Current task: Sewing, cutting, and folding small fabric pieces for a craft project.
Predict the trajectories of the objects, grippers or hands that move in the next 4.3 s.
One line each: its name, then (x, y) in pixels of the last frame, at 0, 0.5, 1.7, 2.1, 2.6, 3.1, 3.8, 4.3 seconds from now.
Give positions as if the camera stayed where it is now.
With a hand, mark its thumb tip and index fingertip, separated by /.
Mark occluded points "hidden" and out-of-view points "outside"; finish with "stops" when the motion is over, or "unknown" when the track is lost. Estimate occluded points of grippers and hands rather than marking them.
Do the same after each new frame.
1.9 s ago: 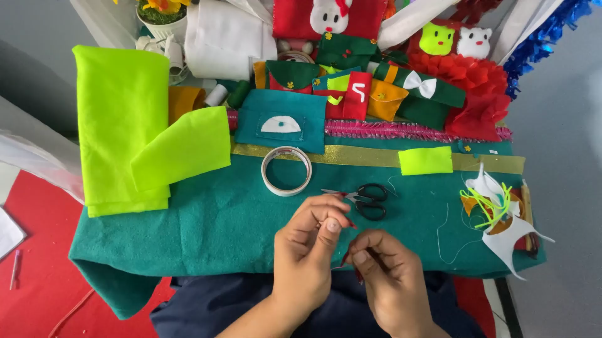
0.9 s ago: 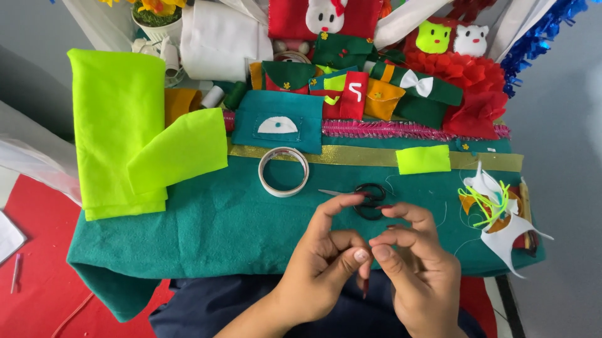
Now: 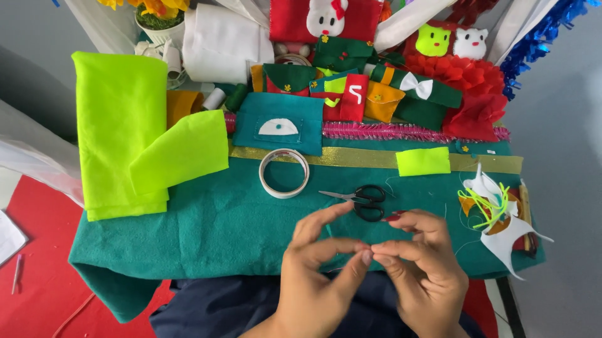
needle with red thread: (370, 251) (365, 274) (369, 265) (369, 266) (368, 262) (370, 255) (359, 267) (366, 270)
left hand: (370, 252)/(371, 250) (361, 280)/(364, 284) (363, 268)/(366, 271) (362, 268)/(367, 270) (362, 267)/(363, 269) (367, 249)/(376, 251) (357, 275)/(358, 272) (361, 272)/(356, 275)
right hand: (382, 251)/(376, 248) (373, 272)/(370, 268) (388, 263)/(379, 255) (390, 269)/(393, 258) (376, 260)/(373, 256) (379, 260)/(373, 256) (369, 266)/(362, 261) (381, 269)/(374, 265)

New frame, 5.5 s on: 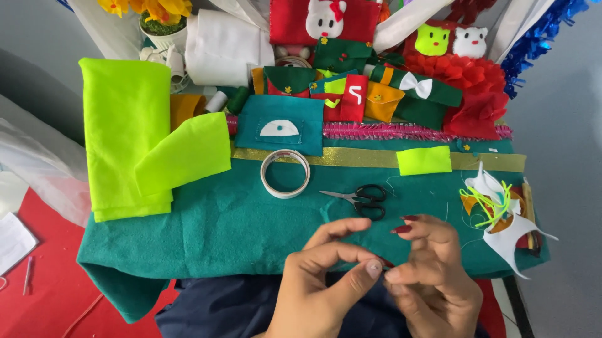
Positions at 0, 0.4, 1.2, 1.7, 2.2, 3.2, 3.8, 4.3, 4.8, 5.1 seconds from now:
needle with red thread: (384, 270) (383, 274) (382, 277) (382, 275) (376, 274) (384, 266) (382, 263) (376, 261) (379, 259) (376, 256)
left hand: (379, 265)/(377, 266) (385, 262)/(384, 262) (367, 272)/(371, 297) (373, 273)/(376, 293) (370, 264)/(365, 284) (372, 275)/(380, 268) (382, 266)/(371, 260) (367, 254)/(362, 257) (374, 259)/(367, 244) (367, 257)/(368, 254)
right hand: (396, 281)/(389, 282) (388, 288)/(379, 279) (390, 275)/(390, 273) (392, 271)/(392, 270) (379, 269)/(377, 270) (394, 271)/(383, 270) (386, 271)/(379, 273) (389, 262)/(380, 261) (387, 259)/(380, 260) (391, 258)/(385, 257)

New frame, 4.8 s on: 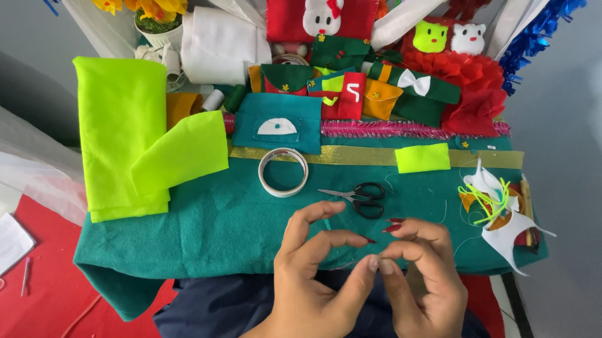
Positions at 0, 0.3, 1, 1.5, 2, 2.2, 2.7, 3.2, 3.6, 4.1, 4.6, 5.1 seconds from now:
needle with red thread: (378, 257) (375, 254) (374, 259) (374, 259) (377, 257) (378, 258) (382, 259) (379, 260) (384, 262) (384, 258) (357, 247) (348, 253)
left hand: (373, 257)/(366, 242) (366, 255)/(367, 252) (366, 266)/(365, 263) (365, 262)/(365, 257) (367, 253)/(362, 246) (363, 253)/(370, 257) (344, 267)/(375, 255) (369, 268)/(371, 251) (362, 278)/(378, 261) (376, 260)/(378, 248) (347, 233)/(354, 238) (335, 221)/(343, 230)
right hand: (386, 257)/(379, 258) (391, 256)/(384, 255) (392, 257)/(386, 254) (390, 262)/(379, 261) (387, 257)/(380, 263) (387, 256)/(380, 261) (391, 261)/(377, 261) (387, 262)/(379, 267) (388, 262)/(379, 260) (390, 259)/(376, 260) (362, 255)/(356, 265) (355, 261)/(350, 274)

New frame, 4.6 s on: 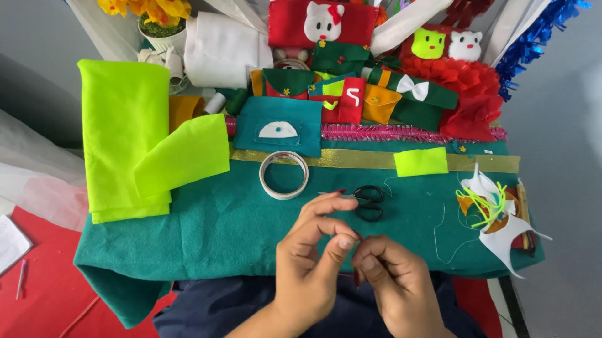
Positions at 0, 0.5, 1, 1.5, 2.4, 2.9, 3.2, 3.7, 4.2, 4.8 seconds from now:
needle with red thread: (357, 249) (349, 254) (356, 243) (351, 247) (342, 258) (342, 260) (340, 259) (345, 254) (362, 257) (366, 258)
left hand: (348, 234)/(355, 239) (336, 222)/(344, 231) (325, 213)/(330, 181) (348, 224)/(331, 180) (318, 217)/(341, 236) (343, 238)/(360, 244) (334, 236)/(352, 254) (332, 242)/(358, 265) (359, 260)/(364, 285) (367, 267)/(368, 290)
right hand: (363, 257)/(356, 267) (356, 262)/(351, 275) (357, 256)/(349, 265) (353, 261)/(347, 272) (352, 261)/(342, 267) (343, 268)/(337, 261) (344, 267)/(341, 268) (351, 257)/(346, 246) (372, 258)/(358, 245) (394, 242)/(387, 245)

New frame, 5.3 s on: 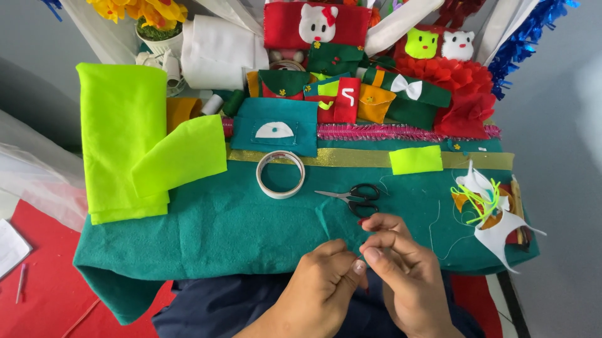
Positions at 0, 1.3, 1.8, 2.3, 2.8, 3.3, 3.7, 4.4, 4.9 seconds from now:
needle with red thread: (362, 257) (367, 286) (365, 279) (371, 276) (377, 267) (376, 259) (365, 251) (348, 252) (345, 253)
left hand: (364, 263)/(364, 286) (366, 290)/(360, 299) (362, 289)/(361, 289) (350, 270)/(361, 281) (356, 262)/(379, 261) (371, 265)/(378, 242) (361, 244)/(376, 240) (343, 225)/(355, 242) (339, 225)/(352, 233)
right hand: (370, 253)/(363, 252) (382, 282)/(371, 285) (372, 274)/(369, 273) (384, 271)/(371, 271) (379, 261)/(368, 265) (377, 260)/(361, 248) (373, 256)/(359, 245) (354, 261)/(347, 264) (349, 264)/(344, 272)

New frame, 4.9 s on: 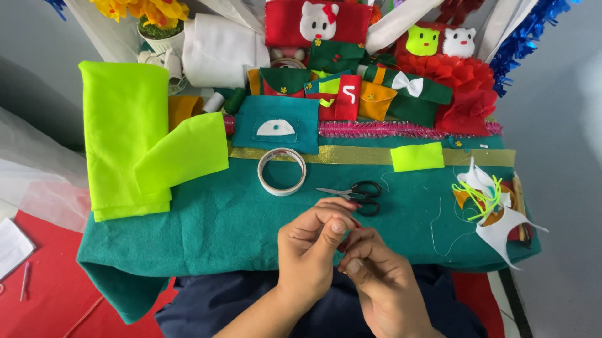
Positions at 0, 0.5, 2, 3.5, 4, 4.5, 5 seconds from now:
small neon green felt piece: (183, 152) (183, 152) (183, 152) (190, 149) (180, 140) (203, 146) (303, 230)
needle with red thread: (345, 250) (333, 247) (328, 291) hidden hidden (392, 223) (404, 199)
left hand: (339, 221)/(353, 229) (322, 213)/(334, 227) (196, 191)/(197, 219) (185, 187)/(190, 139) (142, 156)/(148, 132) (190, 167)/(161, 122) (298, 249)/(312, 227)
right hand: (350, 261)/(345, 268) (339, 263)/(335, 267) (349, 304)/(339, 312) unknown

